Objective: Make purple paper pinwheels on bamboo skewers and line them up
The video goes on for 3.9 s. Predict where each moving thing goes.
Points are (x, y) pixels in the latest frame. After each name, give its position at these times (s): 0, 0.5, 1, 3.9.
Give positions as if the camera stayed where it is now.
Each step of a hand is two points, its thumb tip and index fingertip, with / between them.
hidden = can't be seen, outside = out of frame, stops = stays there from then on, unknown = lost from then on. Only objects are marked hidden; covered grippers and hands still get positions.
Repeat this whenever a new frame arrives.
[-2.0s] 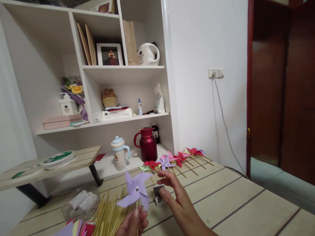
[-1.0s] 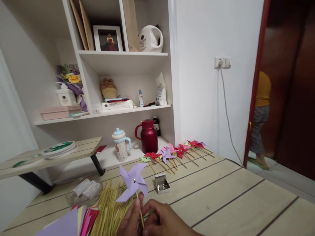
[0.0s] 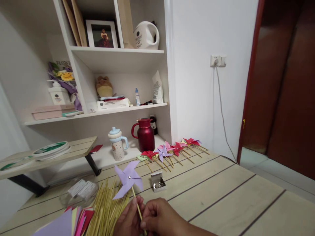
right hand: (142, 226)/(145, 224) (140, 227)/(144, 220) (138, 220)/(143, 216) (137, 222)/(144, 216)

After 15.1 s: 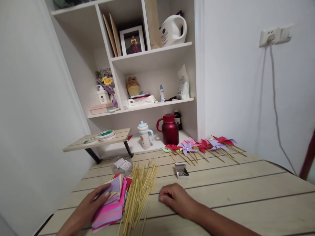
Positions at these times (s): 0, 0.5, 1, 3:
purple paper square: (111, 189) (96, 183) (131, 165) (170, 178)
left hand: (110, 191)/(112, 185) (97, 182)/(97, 183) (121, 162)/(120, 162) (159, 169)/(163, 163)
right hand: (162, 200)/(162, 207) (162, 200)/(162, 207) (168, 175)/(166, 180) (180, 177)/(175, 183)

